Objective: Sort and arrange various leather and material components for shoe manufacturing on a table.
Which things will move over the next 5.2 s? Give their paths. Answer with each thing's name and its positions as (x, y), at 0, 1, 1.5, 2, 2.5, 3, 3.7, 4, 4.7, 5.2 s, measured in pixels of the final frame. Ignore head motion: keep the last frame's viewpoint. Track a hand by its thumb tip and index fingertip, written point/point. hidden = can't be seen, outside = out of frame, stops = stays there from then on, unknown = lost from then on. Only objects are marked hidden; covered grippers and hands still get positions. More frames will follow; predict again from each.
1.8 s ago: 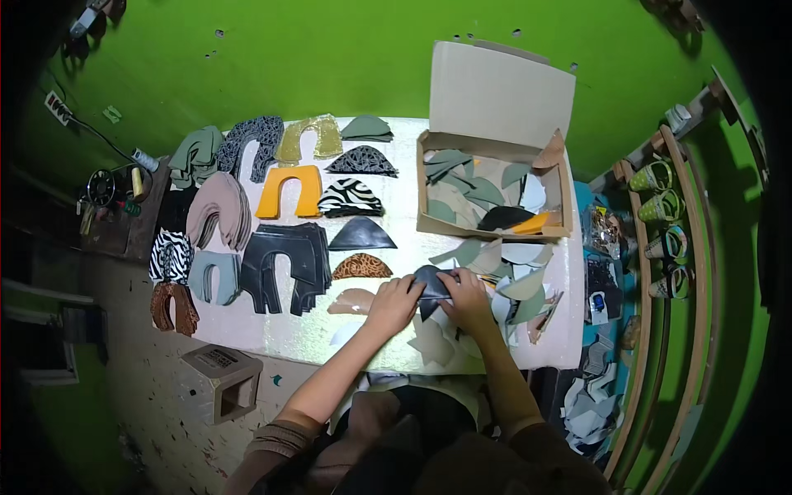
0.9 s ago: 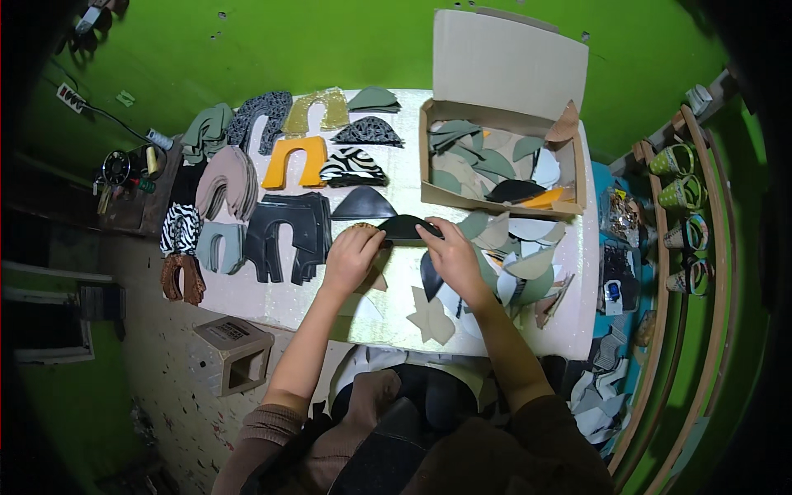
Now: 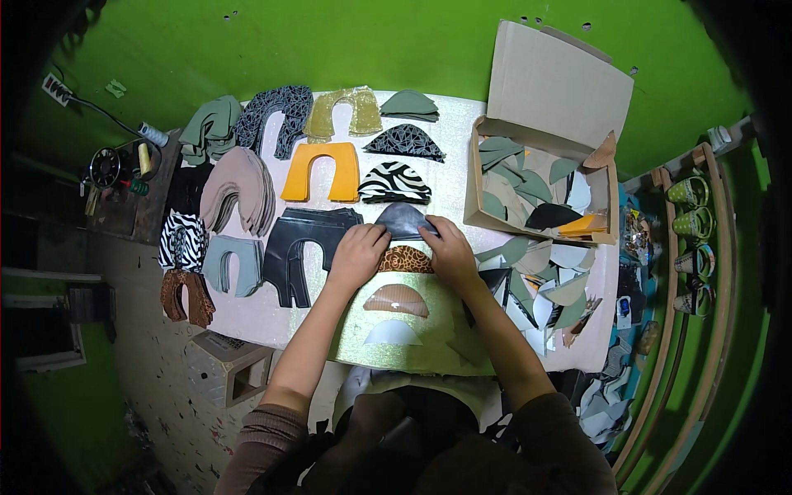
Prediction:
black half-moon leather piece: (474, 295) (479, 279) (482, 302) (434, 264) (402, 217) (404, 218) (392, 212) stops
black half-moon leather piece: hidden hidden hidden hidden hidden hidden (506, 289) (499, 287) (455, 278) (414, 229)
left hand: (381, 247)/(387, 233) (471, 313)/(470, 289) (464, 321)/(465, 313) (409, 277)/(416, 266) (382, 236)/(382, 229) (380, 241)/(384, 230) (499, 303)/(487, 287) (487, 300)/(477, 288) (450, 280)/(442, 271) (380, 246)/(381, 240)
right hand: (437, 243)/(421, 226) (510, 293)/(498, 280) (500, 298)/(495, 283) (465, 272)/(455, 263) (430, 239)/(420, 223) (447, 241)/(430, 230) (511, 293)/(505, 286) (512, 305)/(506, 298) (473, 287)/(470, 272) (437, 242)/(431, 226)

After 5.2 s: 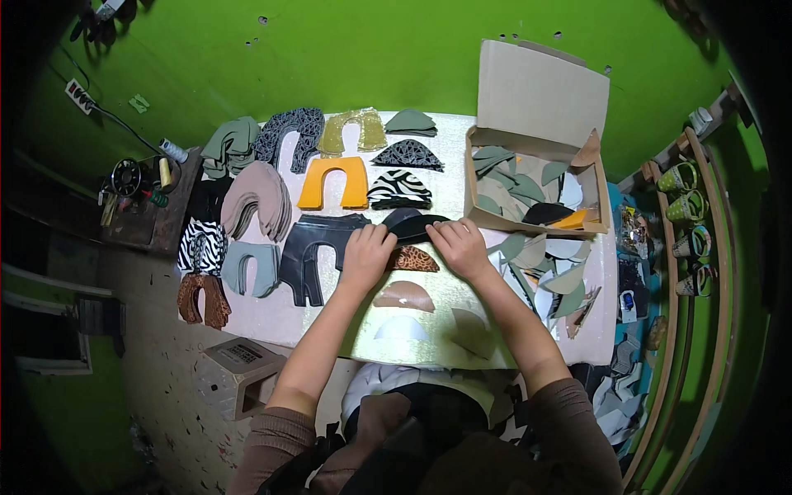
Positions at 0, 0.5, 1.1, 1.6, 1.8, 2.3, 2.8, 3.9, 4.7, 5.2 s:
black half-moon leather piece: hidden hidden hidden hidden hidden (509, 300) (462, 272) (408, 222) stops
green half-moon leather piece: hidden hidden hidden hidden hidden hidden hidden hidden (522, 308) (480, 326)
left hand: (387, 247)/(388, 242) (384, 243)/(382, 241) (420, 261)/(422, 252) (475, 308)/(484, 294) (477, 311)/(487, 293) (474, 309)/(482, 288) (430, 271)/(431, 263) (379, 241)/(378, 228) (502, 292)/(504, 269) (488, 304)/(484, 288)
right hand: (439, 241)/(433, 226) (431, 249)/(422, 235) (459, 279)/(446, 261) (500, 310)/(502, 288) (503, 308)/(504, 289) (506, 291)/(500, 281) (482, 290)/(477, 273) (435, 244)/(426, 223) (526, 280)/(536, 251) (531, 284)/(533, 259)

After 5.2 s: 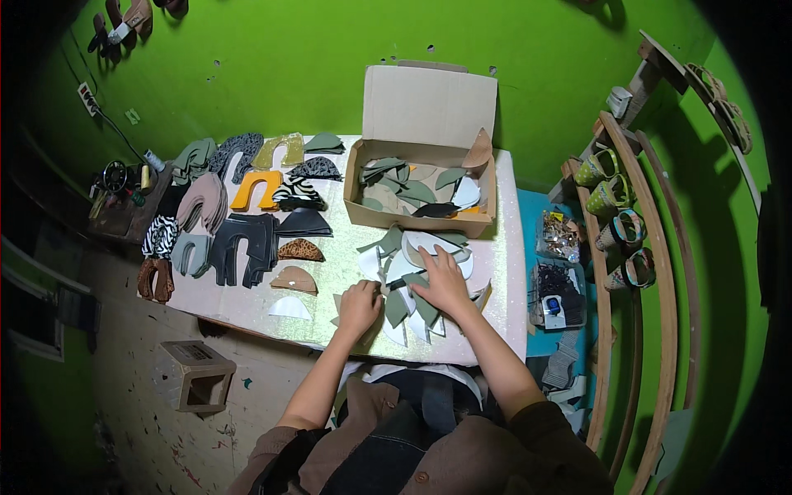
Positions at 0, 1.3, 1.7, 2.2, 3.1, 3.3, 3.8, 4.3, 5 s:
black half-moon leather piece: hidden (409, 250) (344, 255) (304, 224) stops
black half-moon leather piece: hidden hidden hidden (400, 275) (400, 275) (400, 275) (378, 266) (376, 271) (326, 245)
left hand: (380, 299)/(378, 284) (375, 269)/(368, 260) (325, 271)/(318, 256) (291, 248)/(287, 236) (301, 245)/(297, 227) (304, 248)/(303, 230) (344, 274)/(347, 258) (349, 288)/(350, 271) (324, 267)/(322, 246)
right hand: (418, 278)/(418, 253) (428, 255)/(433, 242) (369, 275)/(369, 254) (332, 245)/(329, 228) (327, 247)/(329, 227) (335, 254)/(335, 234) (386, 278)/(382, 258) (385, 289)/(377, 266) (348, 259)/(345, 253)

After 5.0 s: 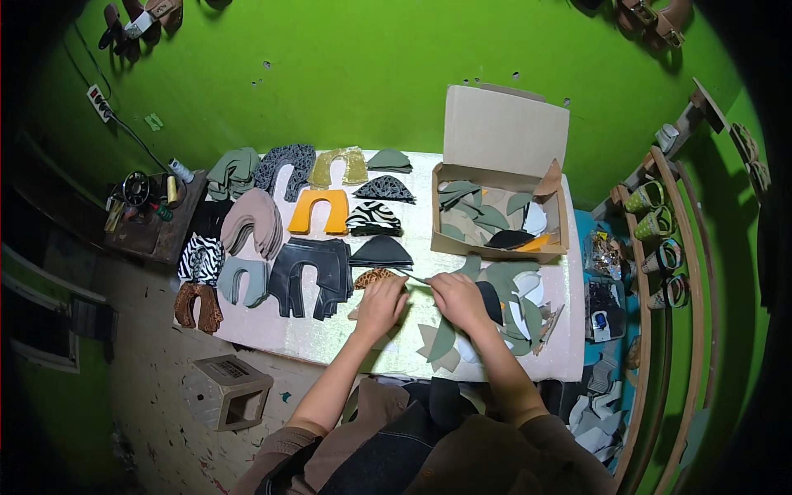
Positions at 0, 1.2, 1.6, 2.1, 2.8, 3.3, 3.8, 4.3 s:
black half-moon leather piece: (415, 277) (383, 248) (382, 251) (381, 251) (381, 251) (381, 251) hidden hidden
black half-moon leather piece: (490, 301) (490, 301) (490, 301) (490, 301) (490, 288) (458, 287) (384, 250) (384, 251)
left hand: (407, 297)/(406, 276) (362, 266)/(368, 254) (367, 272)/(368, 256) (408, 295)/(415, 271) (473, 306)/(473, 277) (431, 304)/(440, 288) (359, 272)/(365, 258) (362, 268)/(364, 262)
right hand: (436, 290)/(432, 283) (404, 260)/(400, 249) (404, 276)/(395, 263) (445, 293)/(439, 274) (506, 297)/(501, 285) (474, 287)/(471, 275) (416, 268)/(409, 257) (407, 269)/(406, 258)

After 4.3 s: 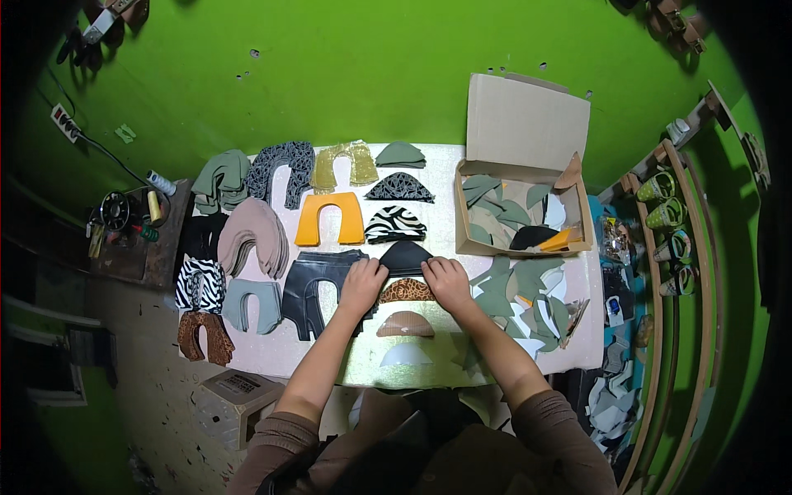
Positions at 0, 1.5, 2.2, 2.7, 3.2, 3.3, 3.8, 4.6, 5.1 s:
bunch of green leather pieces: hidden hidden hidden (535, 271) (531, 271) (525, 272) (532, 277) (526, 294) (510, 295)
left hand: (381, 278)/(382, 271) (392, 278)/(400, 238) (398, 280)/(399, 256) (398, 283)/(391, 260) (482, 298)/(480, 278) (487, 297)/(483, 278) (494, 306)/(485, 287) (523, 305)/(500, 282) (505, 300)/(502, 294)
right hand: (430, 273)/(427, 262) (425, 278)/(426, 258) (423, 280)/(426, 261) (421, 292)/(420, 267) (516, 288)/(519, 272) (517, 286)/(525, 259) (528, 284)/(528, 272) (535, 286)/(523, 287) (533, 302)/(533, 287)

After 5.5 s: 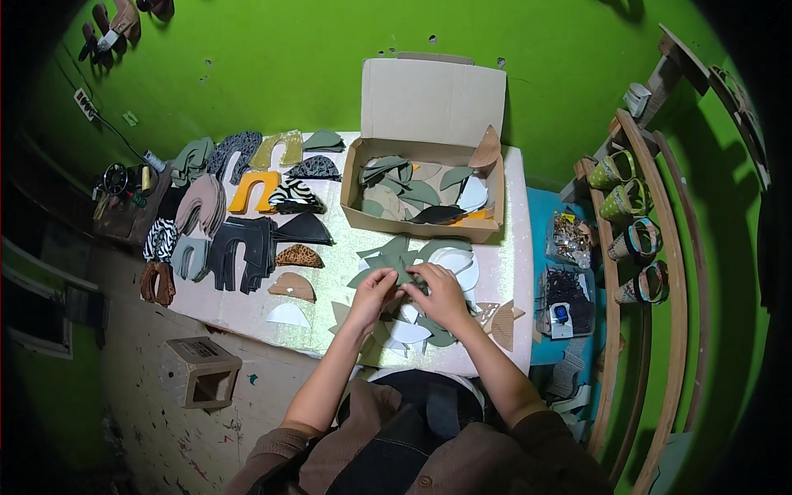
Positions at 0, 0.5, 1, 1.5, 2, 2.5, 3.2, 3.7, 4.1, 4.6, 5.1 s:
green half-moon leather piece: hidden (438, 255) (409, 264) (406, 267) (367, 252) (318, 177) (330, 142) stops
left hand: (392, 273)/(399, 273) (394, 269)/(397, 268) (401, 273)/(405, 267) (391, 278)/(394, 271) (350, 260)/(350, 250) (302, 182)/(304, 178) (316, 148)/(316, 144) (299, 160)/(305, 149) (338, 257)/(345, 245) (390, 310)/(392, 293) (395, 301)/(388, 277)
right hand: (408, 286)/(413, 271) (443, 256)/(444, 259) (417, 280)/(414, 264) (418, 284)/(421, 251) (385, 264)/(381, 250) (342, 174)/(339, 165) (347, 139)/(343, 137) (334, 154)/(327, 147) (369, 249)/(359, 243) (421, 279)/(412, 270) (408, 275)/(410, 270)

